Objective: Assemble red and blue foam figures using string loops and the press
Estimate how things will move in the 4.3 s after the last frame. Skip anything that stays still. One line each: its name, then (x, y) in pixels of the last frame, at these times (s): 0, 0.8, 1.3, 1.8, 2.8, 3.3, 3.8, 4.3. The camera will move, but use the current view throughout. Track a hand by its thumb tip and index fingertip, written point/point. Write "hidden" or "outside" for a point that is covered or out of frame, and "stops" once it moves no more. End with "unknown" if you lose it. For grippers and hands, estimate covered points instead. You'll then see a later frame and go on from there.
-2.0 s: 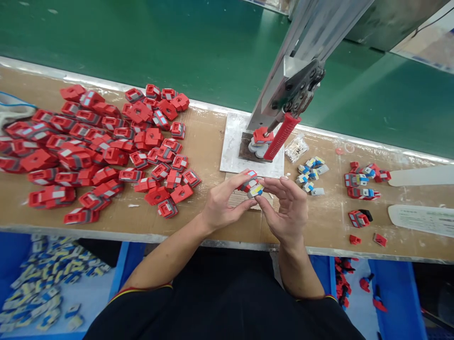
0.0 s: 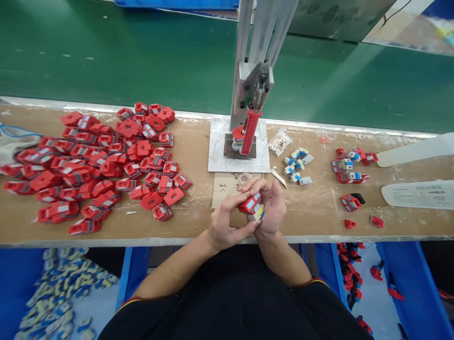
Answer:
red and blue toy figure: (252, 206) (244, 192) (232, 150) (231, 150) (209, 146) (218, 143) (213, 136) (218, 133)
red and blue toy figure: (238, 135) (238, 135) (238, 135) (238, 135) (280, 153) (283, 166) (297, 125) (280, 111)
red press lever handle: (249, 132) (249, 132) (250, 137) outside outside stops
left hand: (259, 224)/(247, 197) (252, 212)/(248, 179) (234, 162)/(244, 139) (232, 164)/(241, 144) (223, 157)/(208, 137) (225, 156)/(210, 135) (222, 147)/(206, 129) (229, 143)/(222, 127)
right hand: (276, 178)/(251, 198) (287, 195)/(251, 176) (295, 159)/(256, 168) outside (287, 154)/(284, 153) (281, 172)/(291, 171) (294, 130)/(295, 120) (289, 101)/(288, 87)

